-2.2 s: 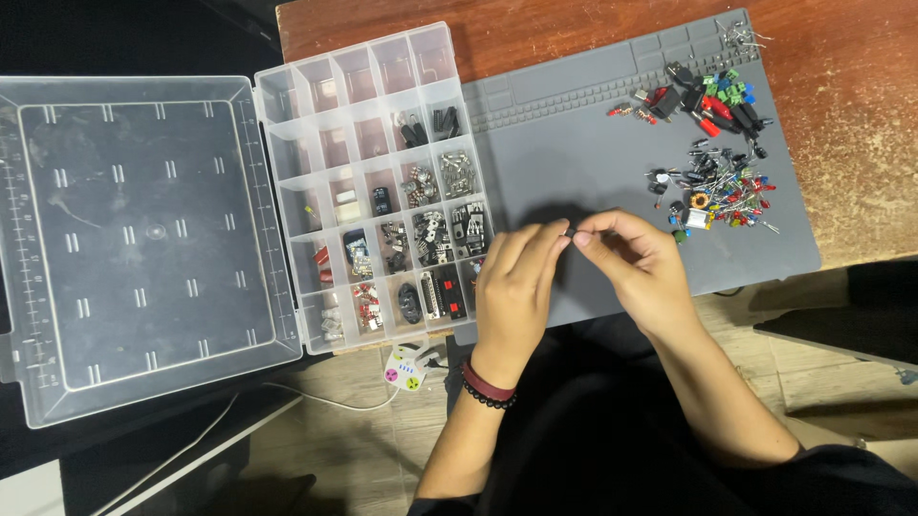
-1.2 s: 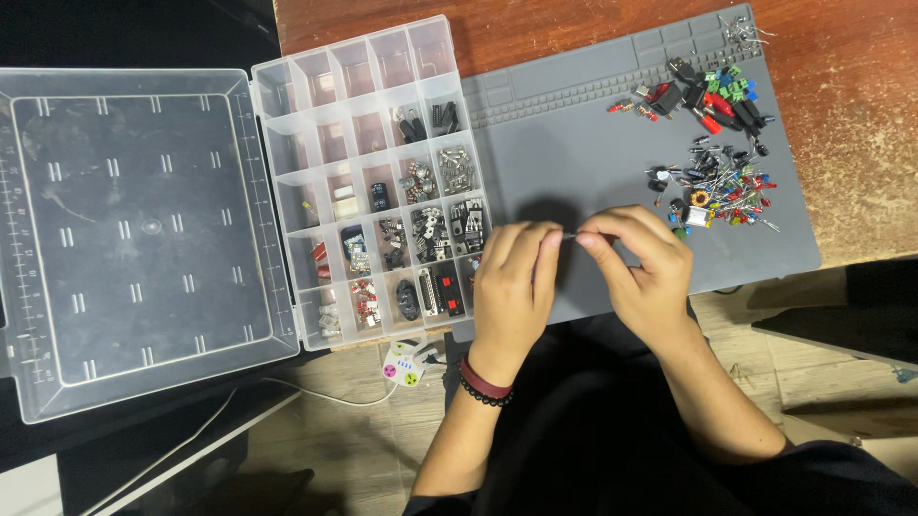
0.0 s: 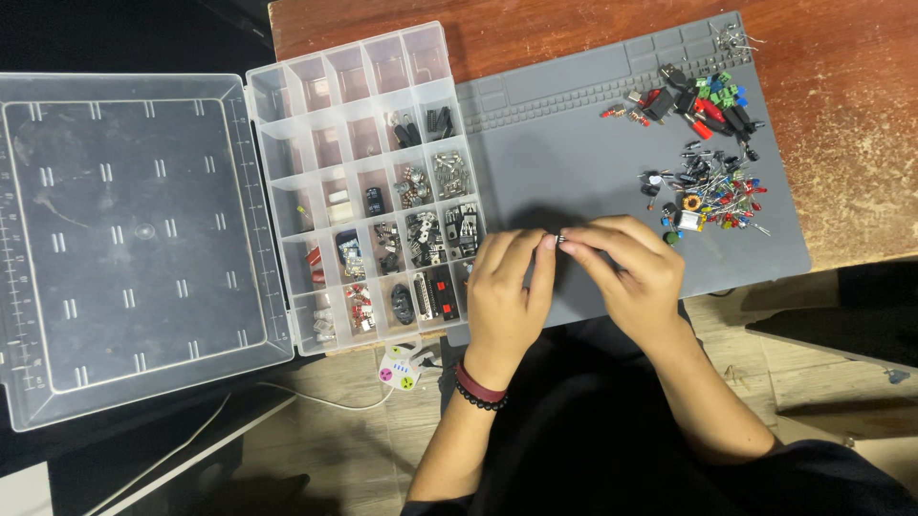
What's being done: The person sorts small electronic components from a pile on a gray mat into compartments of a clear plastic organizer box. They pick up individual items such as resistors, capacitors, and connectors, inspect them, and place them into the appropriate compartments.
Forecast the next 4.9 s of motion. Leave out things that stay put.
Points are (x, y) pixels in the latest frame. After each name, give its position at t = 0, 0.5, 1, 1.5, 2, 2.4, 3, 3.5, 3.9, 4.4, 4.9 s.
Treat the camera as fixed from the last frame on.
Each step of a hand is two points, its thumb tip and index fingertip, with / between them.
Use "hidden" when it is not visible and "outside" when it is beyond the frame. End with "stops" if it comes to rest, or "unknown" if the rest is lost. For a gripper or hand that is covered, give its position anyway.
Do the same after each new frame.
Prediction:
black cylindrical capacitor: (654, 179) (654, 179) (654, 179) (654, 179) (656, 174) (633, 189) (581, 231) (571, 230) stops
left hand: (550, 236)/(551, 233) (564, 246)/(564, 227) (492, 243)/(484, 240) (429, 238)/(424, 235) (487, 249)/(485, 250) (564, 248)/(564, 235) (567, 236)/(576, 212) (567, 239)/(566, 210) (554, 233)/(563, 223) (553, 232)/(558, 227) (557, 239)/(574, 230)
right hand: (564, 239)/(563, 232) (559, 248)/(553, 267) (578, 232)/(576, 250) (648, 192)/(658, 168) (655, 183)/(653, 164) (629, 194)/(629, 183) (577, 232)/(574, 223) (568, 235)/(568, 223) (575, 230)/(570, 234) (571, 237)/(568, 224) (573, 240)/(575, 226)

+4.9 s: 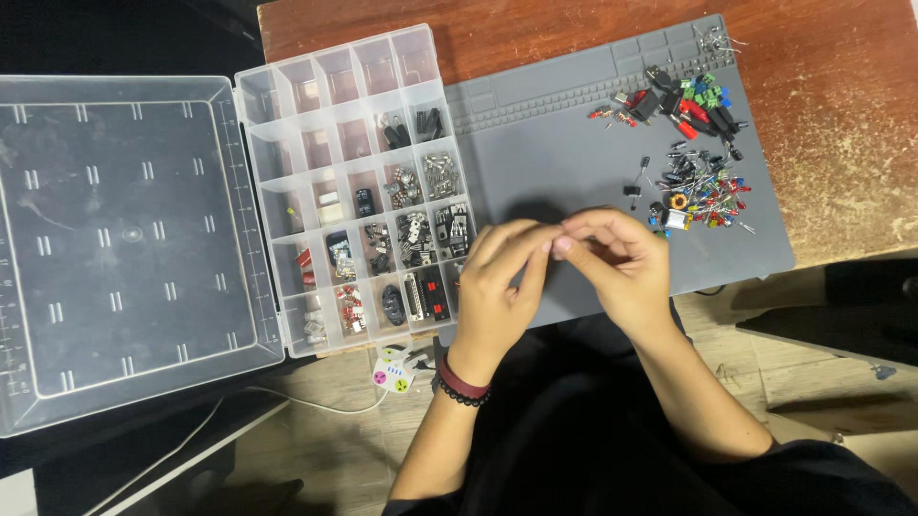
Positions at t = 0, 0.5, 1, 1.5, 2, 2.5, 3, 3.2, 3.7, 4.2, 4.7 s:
left hand: (544, 238)/(562, 229) (559, 246)/(558, 230) (554, 249)/(558, 238) (554, 248)/(559, 237) (568, 251)/(568, 231) (564, 247)/(564, 227) (571, 251)/(568, 234) (575, 253)/(568, 236) (551, 249)/(548, 231) (560, 261)/(560, 244) (473, 231)/(436, 201)
right hand: (561, 240)/(563, 225) (564, 243)/(561, 235) (563, 246)/(561, 228) (560, 247)/(553, 227) (563, 246)/(571, 237) (563, 243)/(566, 231) (568, 245)/(570, 236) (577, 231)/(567, 236) (651, 190)/(635, 173) (571, 244)/(562, 236) (576, 244)/(573, 221)

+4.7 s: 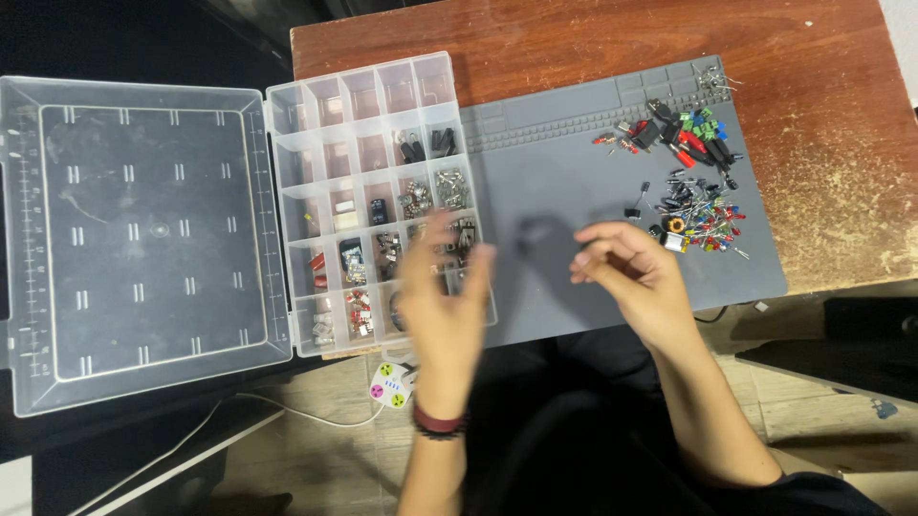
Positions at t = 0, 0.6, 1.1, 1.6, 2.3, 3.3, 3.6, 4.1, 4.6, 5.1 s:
black cylindrical capacitor: hidden hidden (553, 185) (553, 191) (553, 198) (572, 214) (572, 213) (561, 215) (569, 216) (561, 216)
left hand: (482, 240)/(449, 212) (558, 255)/(562, 238) (549, 202)/(549, 180) (561, 206)/(554, 176) (559, 211)/(548, 179) (559, 220)/(568, 205) (569, 222)/(568, 212) (563, 221)/(557, 222) (564, 226)/(565, 217) (559, 224)/(558, 223)
right hand: (577, 260)/(576, 238) (567, 234)/(571, 245) (556, 189)/(559, 187) (565, 188)/(566, 191) (557, 198)/(552, 184) (577, 196)/(569, 220) (578, 196)/(568, 221) (569, 211)/(565, 208) (575, 210)/(564, 220) (568, 211)/(562, 217)

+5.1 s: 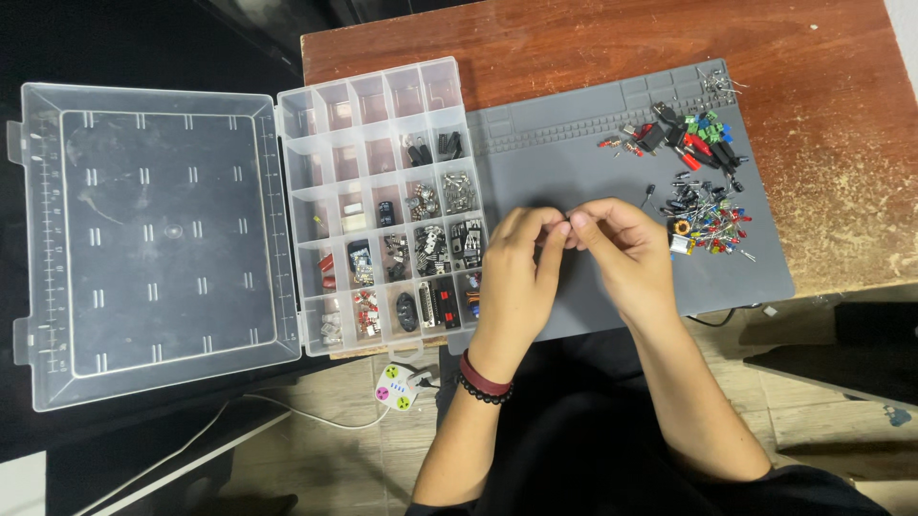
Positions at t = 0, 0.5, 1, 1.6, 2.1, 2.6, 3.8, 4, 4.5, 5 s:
black cylindrical capacitor: (567, 218) (569, 220) (567, 223) (565, 227) (567, 225) (570, 223) (560, 226) (558, 226) (555, 235) (551, 235)
left hand: (564, 225)/(563, 224) (560, 225)/(562, 221) (568, 234)/(568, 213) (564, 237)/(561, 218) (560, 234)/(564, 207) (567, 233)/(561, 217) (551, 240)/(552, 217) stops
right hand: (573, 213)/(567, 219) (560, 225)/(563, 207) (573, 222)/(580, 219) (573, 227)/(571, 217) (573, 223)/(578, 216) (581, 214)/(573, 227) (558, 235)/(565, 216) (552, 238)/(558, 214) (550, 248)/(563, 220) (555, 239)/(558, 228)

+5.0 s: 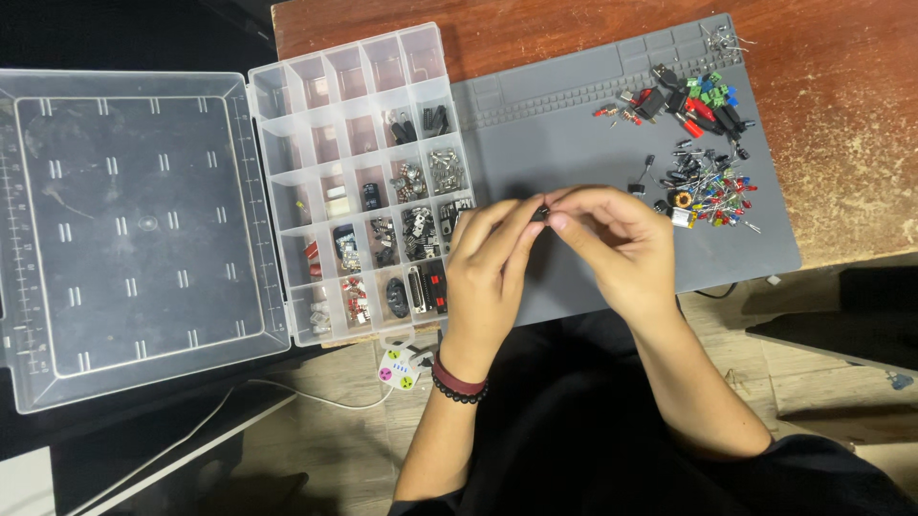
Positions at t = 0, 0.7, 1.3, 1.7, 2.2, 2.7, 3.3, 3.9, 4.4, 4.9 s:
black cylindrical capacitor: (635, 188) (635, 188) (635, 188) (635, 188) (646, 178) (635, 170) (602, 193) (576, 200) (577, 210) (573, 213)
left hand: (536, 221)/(540, 196) (460, 191)/(458, 177) (364, 183)/(367, 181) (436, 190)/(424, 185) (544, 222)/(534, 213) (571, 221)/(576, 207) (588, 211)/(591, 189) (571, 213)/(568, 207) (565, 212)/(566, 206) (547, 215)/(554, 218)
right hand: (547, 218)/(550, 206) (555, 212)/(549, 199) (606, 191)/(601, 185) (644, 196)/(647, 177) (642, 192)/(648, 173) (630, 181)/(627, 165) (602, 196)/(581, 184) (582, 196)/(560, 204) (577, 195)/(569, 244) (567, 223)/(567, 197)

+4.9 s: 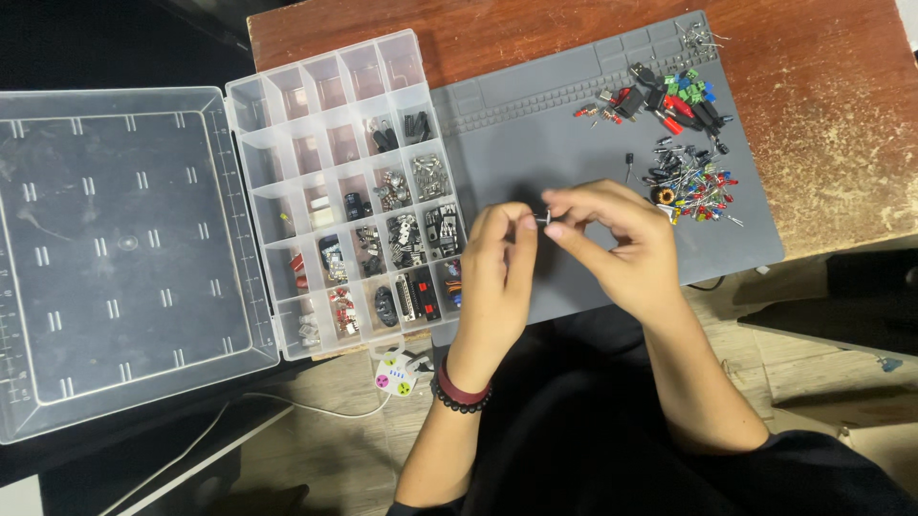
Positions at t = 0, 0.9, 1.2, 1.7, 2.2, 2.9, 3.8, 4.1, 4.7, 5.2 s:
black cylindrical capacitor: (551, 218) (544, 215) (546, 216) (544, 213) (542, 210) (548, 221) (540, 231) (547, 230) (531, 226) (532, 240)
left hand: (528, 219)/(535, 222) (539, 226)/(537, 210) (546, 224)/(540, 215) (546, 222)/(553, 208) (542, 218)/(541, 201) (544, 227)/(542, 210) (528, 226)/(525, 229) (532, 227)/(531, 225) (521, 233)/(531, 205) (524, 243)/(527, 213)
right hand: (549, 226)/(547, 201) (552, 219)/(546, 195) (552, 216)/(545, 205) (560, 210)/(553, 200) (542, 219)/(537, 198) (550, 232)/(548, 208) (534, 243)/(532, 224) (539, 238)/(540, 221) (526, 238)/(533, 206) (526, 251)/(517, 226)

